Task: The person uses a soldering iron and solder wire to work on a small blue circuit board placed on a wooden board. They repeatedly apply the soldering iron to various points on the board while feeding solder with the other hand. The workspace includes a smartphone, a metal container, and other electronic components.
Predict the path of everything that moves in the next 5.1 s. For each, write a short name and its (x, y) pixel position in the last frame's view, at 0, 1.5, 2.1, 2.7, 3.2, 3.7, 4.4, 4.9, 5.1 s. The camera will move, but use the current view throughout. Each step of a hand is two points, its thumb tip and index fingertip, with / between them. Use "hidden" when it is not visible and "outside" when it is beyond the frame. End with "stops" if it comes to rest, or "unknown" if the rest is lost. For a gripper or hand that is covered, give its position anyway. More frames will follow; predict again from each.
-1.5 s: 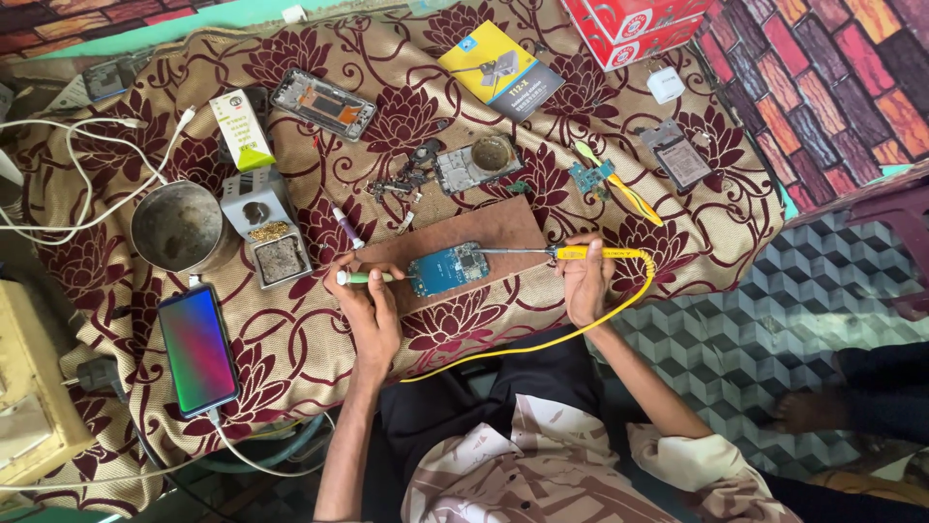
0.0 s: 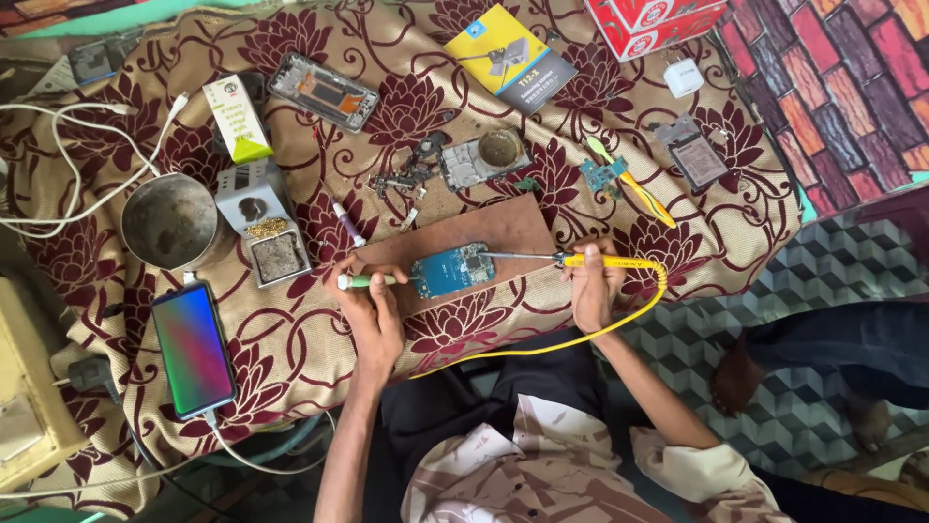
yellow soldering iron: (576, 260) (537, 211) (579, 214) (558, 145) (567, 203) (562, 230) (563, 230) (530, 190) (513, 177)
small green screwdriver with white cap: (367, 280) (374, 265) (375, 262) (372, 253) stops
left hand: (374, 274)/(358, 255) (378, 261)/(360, 244) (381, 255)/(363, 237) (376, 245)/(365, 228) (372, 242)/(359, 226) (368, 248)/(355, 229) (376, 246)/(363, 230) (373, 242)/(359, 226) (371, 241)/(357, 223)
right hand: (593, 249)/(582, 254) (506, 201)/(530, 218) (590, 199)/(582, 210) (548, 134)/(546, 140) (593, 183)/(565, 182) (587, 211)/(556, 212) (577, 213)/(560, 222) (529, 174)/(545, 195) (502, 166)/(514, 182)

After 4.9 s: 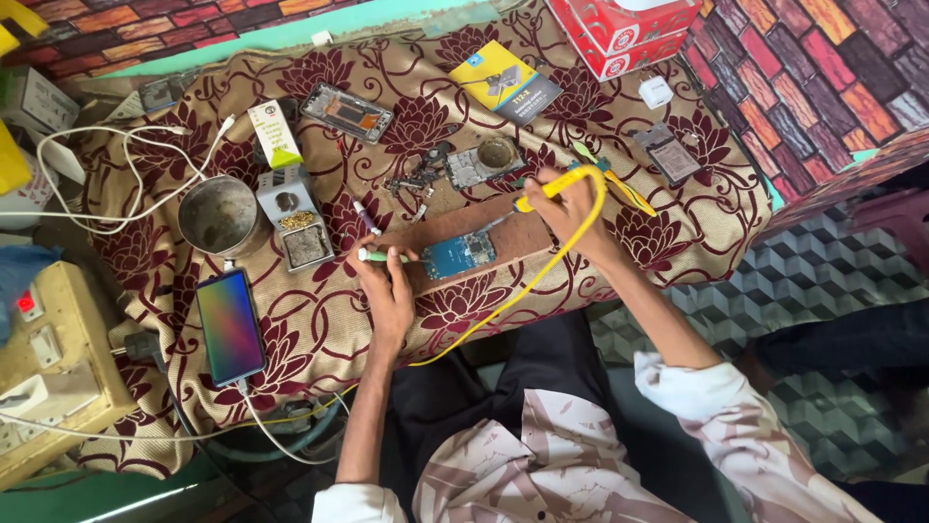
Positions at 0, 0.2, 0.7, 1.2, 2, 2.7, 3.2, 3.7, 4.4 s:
yellow soldering iron: (530, 200) (513, 187) (500, 191) (521, 194) (556, 243) (562, 247) (557, 175) (552, 171) (583, 238)
left hand: (389, 249)/(376, 235) (387, 249)/(375, 233) (387, 249)/(375, 233) (389, 247)/(377, 232) (396, 250)/(382, 236) (396, 250)/(381, 237) (391, 248)/(381, 236) (395, 251)/(384, 237) (398, 266)/(383, 252)
right hand: (528, 186)/(544, 204) (503, 177)/(515, 191) (481, 200)/(507, 201) (508, 183)/(523, 201) (551, 244)/(547, 238) (562, 255)/(557, 240) (557, 169)/(552, 159) (544, 167)/(542, 157) (613, 223)/(587, 234)

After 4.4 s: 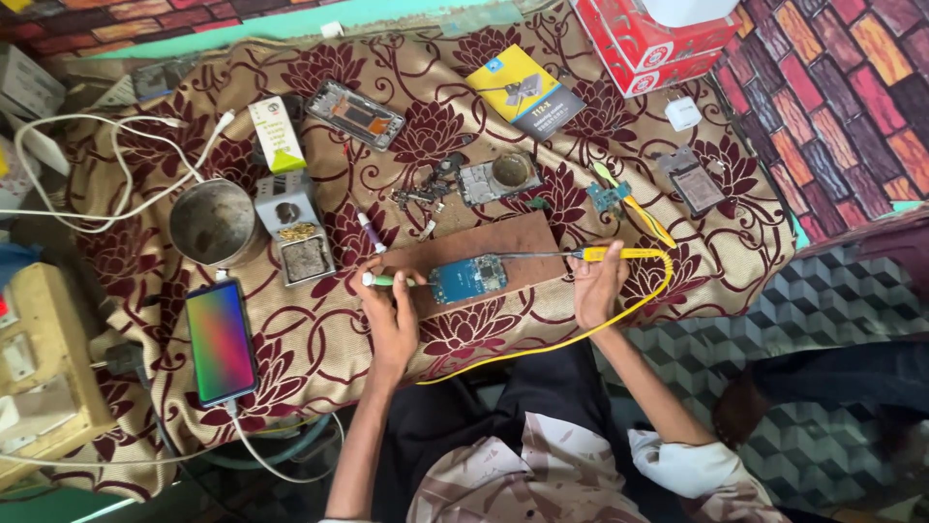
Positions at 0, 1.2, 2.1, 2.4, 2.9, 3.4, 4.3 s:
yellow soldering iron: (592, 254) (576, 266) (577, 265) (580, 263) (578, 240) (551, 232) (522, 190)
right hand: (624, 241)/(596, 250) (590, 255)/(571, 258) (590, 256)/(573, 262) (589, 251)/(574, 262) (584, 223)/(577, 238) (525, 226)/(551, 239) (503, 201)/(531, 193)

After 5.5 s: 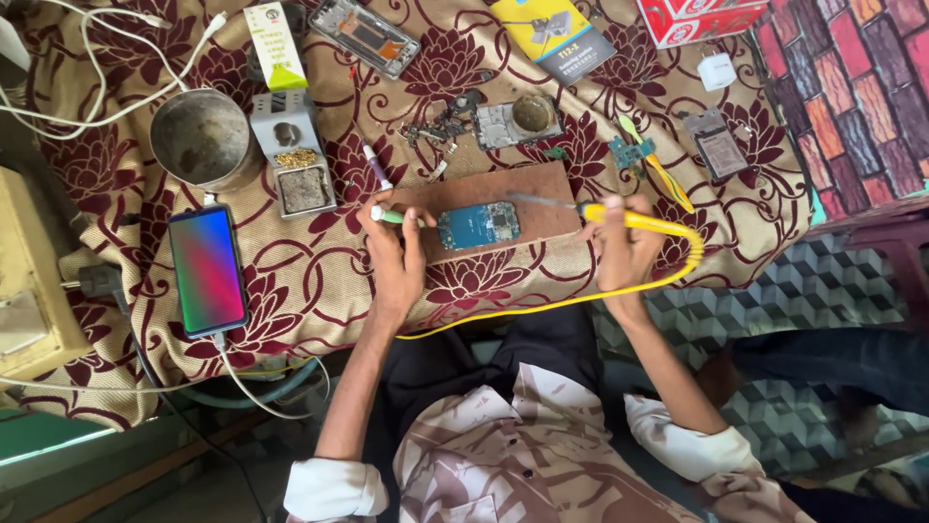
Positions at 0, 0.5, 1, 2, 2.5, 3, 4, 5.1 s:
yellow soldering iron: (595, 214) (593, 152) (598, 149) (600, 232) stops
right hand: (612, 200)/(605, 215) (592, 146)/(592, 144) (597, 145)/(593, 143) (622, 222)/(606, 227) (620, 223)/(609, 234) (609, 224)/(605, 237) (618, 219)/(607, 229) (623, 219)/(610, 228)

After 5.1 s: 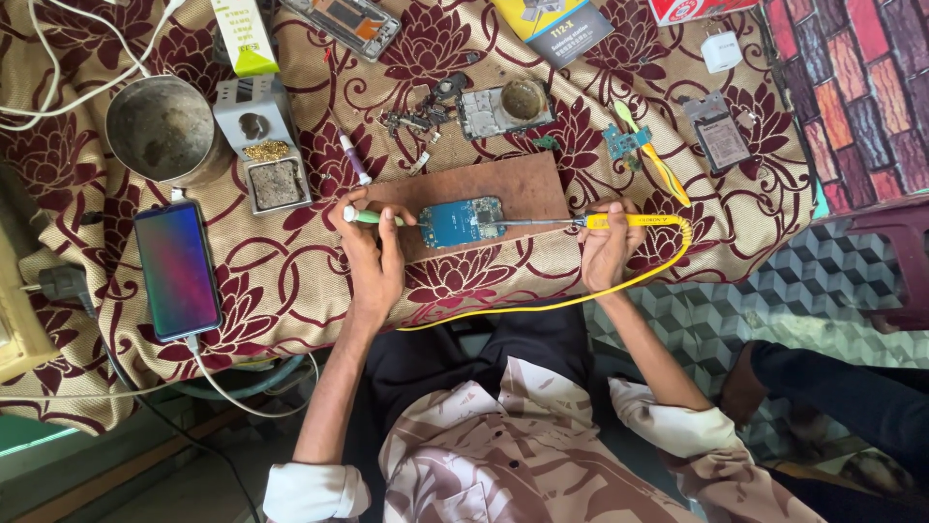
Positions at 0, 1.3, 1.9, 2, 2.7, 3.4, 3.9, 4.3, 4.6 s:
yellow soldering iron: (597, 221) (599, 221) (603, 217) (602, 215) (583, 182) (600, 207) (608, 122) (594, 110) (624, 138)
small green screwdriver with white cap: (376, 218) (381, 213) (394, 211) (395, 210) (397, 208) (397, 205) (390, 208) (389, 207) (382, 205)
left hand: (384, 211)/(366, 189) (388, 205)/(373, 186) (401, 202)/(383, 182) (403, 202)/(385, 182) (405, 201)/(385, 179) (404, 198)/(389, 177) (399, 199)/(379, 180) stops
right hand: (618, 206)/(605, 215) (615, 206)/(604, 217) (619, 198)/(615, 213) (613, 195)/(612, 214) (560, 169)/(578, 189) (602, 201)/(614, 195) (612, 113)/(614, 116) (595, 104)/(598, 105) (637, 143)/(633, 124)

